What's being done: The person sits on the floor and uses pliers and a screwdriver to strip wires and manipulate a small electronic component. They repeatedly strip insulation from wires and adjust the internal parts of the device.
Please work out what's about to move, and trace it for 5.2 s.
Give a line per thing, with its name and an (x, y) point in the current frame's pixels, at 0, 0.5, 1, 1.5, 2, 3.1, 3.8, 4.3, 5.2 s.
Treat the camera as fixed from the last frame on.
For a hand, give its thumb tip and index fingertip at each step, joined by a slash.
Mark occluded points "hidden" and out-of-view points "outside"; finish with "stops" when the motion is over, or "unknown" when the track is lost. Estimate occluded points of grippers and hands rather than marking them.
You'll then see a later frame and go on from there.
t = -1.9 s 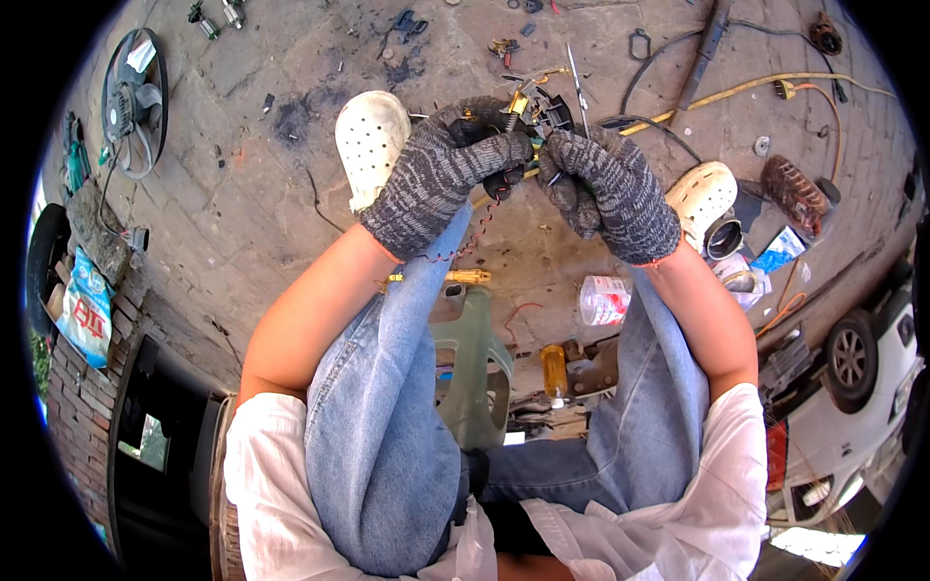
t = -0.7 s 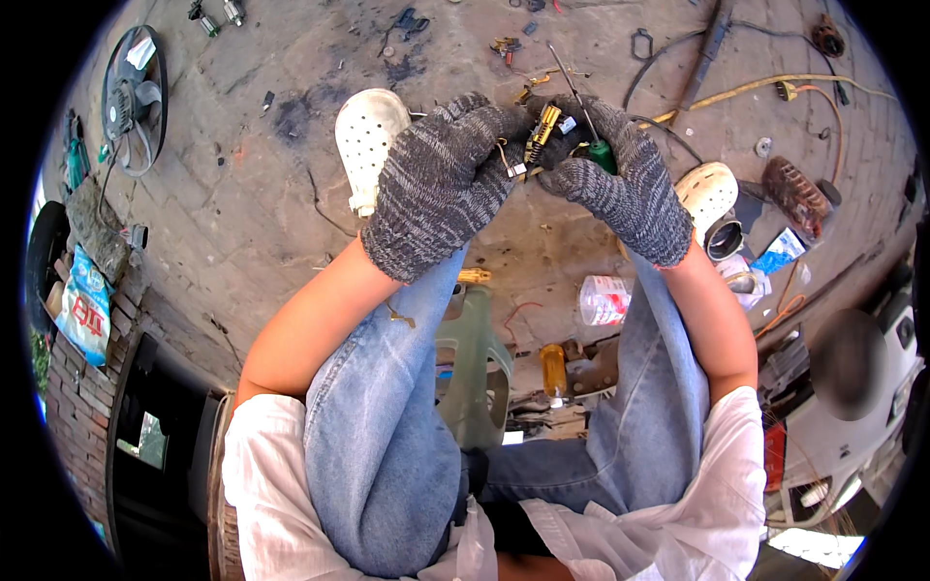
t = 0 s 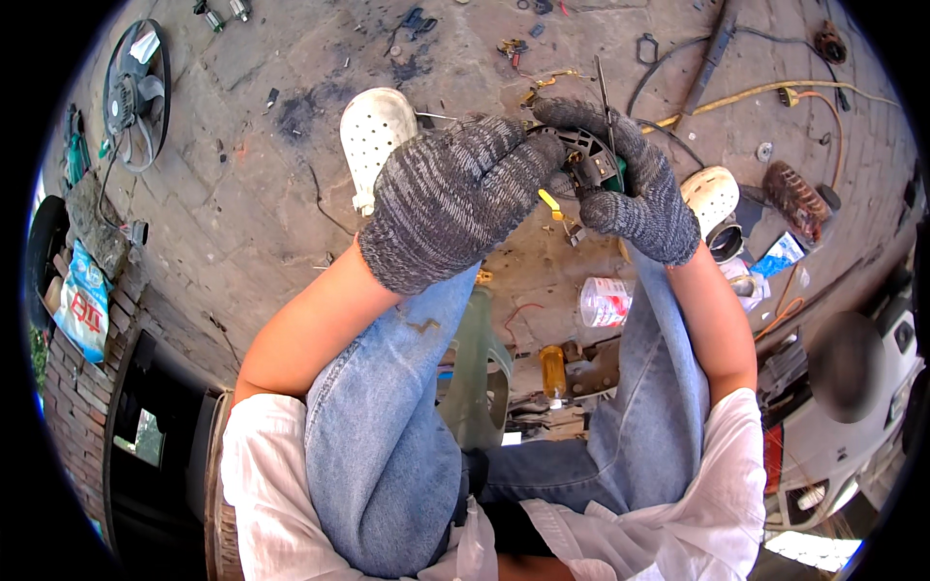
black plastic component with brass parts: (586, 160) (595, 170) (571, 157) (557, 131) (549, 122) (560, 125) (591, 170) (591, 147) (578, 140)
green-handled screwdriver: (610, 138) (637, 150) (614, 146) (576, 132) (578, 128) (610, 127) (604, 150) (641, 141) (657, 133)
twisted copper wire with brass terminals: (559, 215) (573, 221) (547, 184) (565, 165) (403, 250) (528, 128) (562, 209) (569, 217) (438, 242)
left hand: (499, 180)/(544, 151) (519, 185)/(559, 162) (507, 171)/(529, 144) (508, 161)/(532, 136) (523, 126)/(521, 138) (530, 153)/(527, 125) (533, 207)/(557, 181) (522, 198)/(554, 160) (529, 139)/(533, 162)
right hand: (573, 204)/(550, 113) (579, 197)/(568, 129) (555, 177)/(550, 120) (553, 171)/(564, 133) (549, 156)/(566, 120) (569, 149)/(557, 143) (583, 189)/(592, 174) (587, 173)/(593, 151) (593, 163)/(595, 113)

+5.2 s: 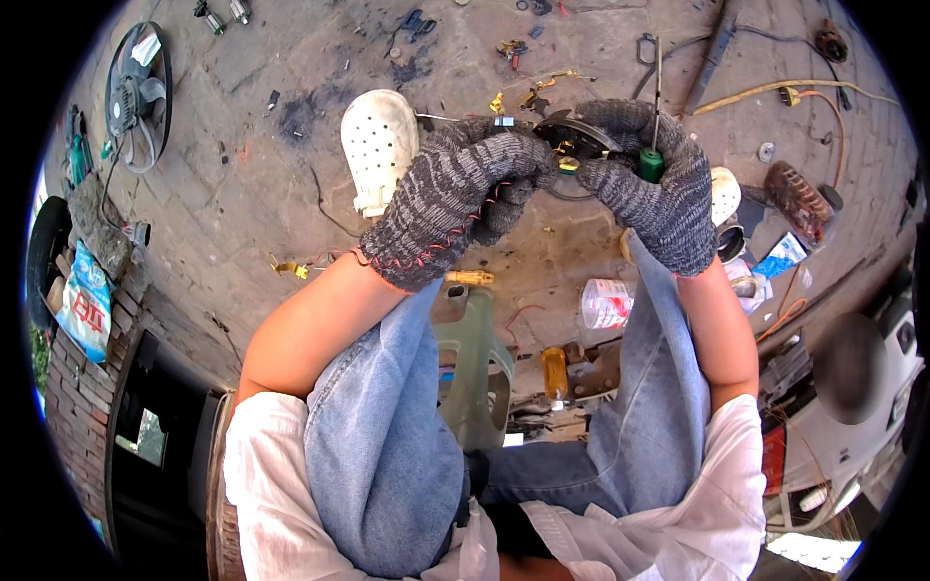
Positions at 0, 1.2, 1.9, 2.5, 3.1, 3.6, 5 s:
black plastic component with brass parts: (575, 141) (554, 163) (573, 174) (561, 192) (601, 209) (571, 168) (577, 163)
green-handled screwdriver: (655, 134) (587, 150) (610, 142) (596, 156) (641, 163) (601, 142) (616, 141)
twisted copper wire with brass terminals: (436, 244) (414, 236) (495, 231) (474, 290) (480, 293) (451, 293) (517, 269)
left hand: (526, 141)/(530, 163) (513, 170)/(520, 184) (530, 221)/(546, 169) (526, 232)/(541, 195) (548, 233)/(559, 203) (537, 189)/(544, 201) (552, 196)/(538, 177)
right hand: (591, 164)/(593, 114) (524, 220)/(532, 125) (530, 204)/(556, 121) (526, 232)/(557, 129) (560, 251)/(585, 139) (551, 211)/(564, 124) (562, 192)/(564, 116)

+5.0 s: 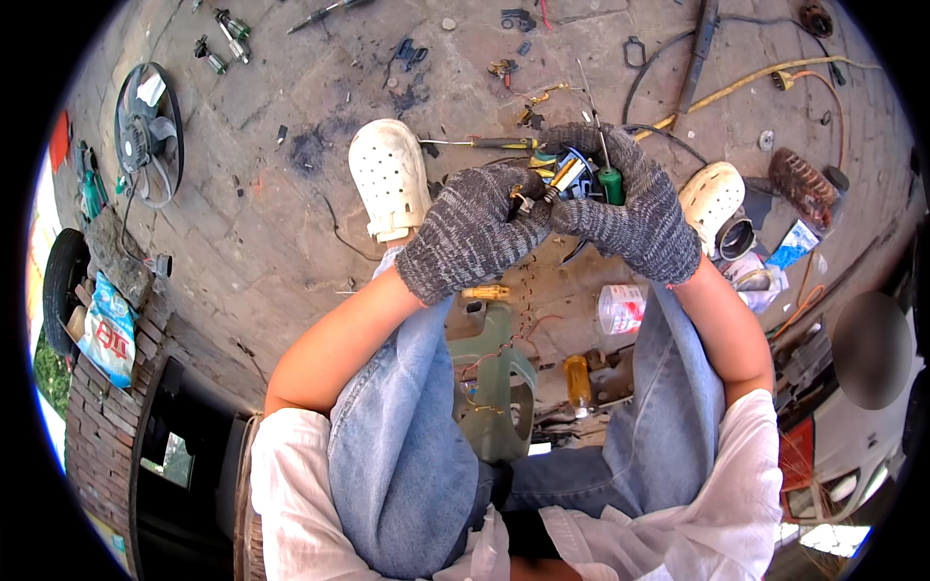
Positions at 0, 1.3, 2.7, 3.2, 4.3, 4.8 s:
black plastic component with brass parts: (571, 177) (554, 209) (546, 187) (562, 187) (544, 171) (568, 186)
green-handled screwdriver: (604, 153) (573, 137) (558, 150) (546, 164) (531, 146) (548, 158)
twisted copper wire with brass terminals: (523, 283) (500, 223) (505, 227) (533, 219) (522, 190) (521, 200)
left hand: (551, 211)/(537, 193) (537, 209)/(549, 172) (529, 204)/(526, 177) (556, 230)/(560, 207) (556, 207)/(560, 211) (549, 212)/(560, 202)
right hand: (556, 207)/(554, 133) (555, 156)/(541, 155) (515, 258)/(536, 117) (563, 194)/(534, 190) (545, 180)/(529, 154) (541, 207)/(524, 158)

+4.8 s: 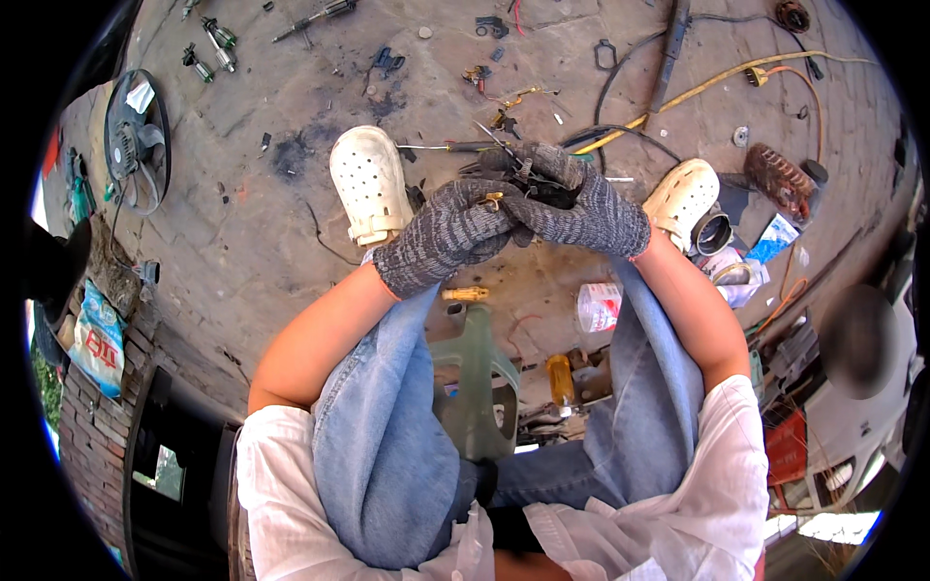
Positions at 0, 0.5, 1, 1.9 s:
black plastic component with brass parts: (538, 184) (603, 116) (529, 144) (522, 157)
green-handled screwdriver: (517, 158) (622, 112) (555, 134) (576, 129)
twisted copper wire with brass terminals: (493, 199) (457, 154) (483, 168) (489, 183)
left hand: (519, 209)/(531, 201) (477, 160)/(481, 161) (508, 176)/(519, 184) (502, 180)/(500, 141)
right hand: (511, 205)/(495, 159) (598, 97)/(582, 82) (526, 155)/(525, 140) (533, 166)/(534, 128)

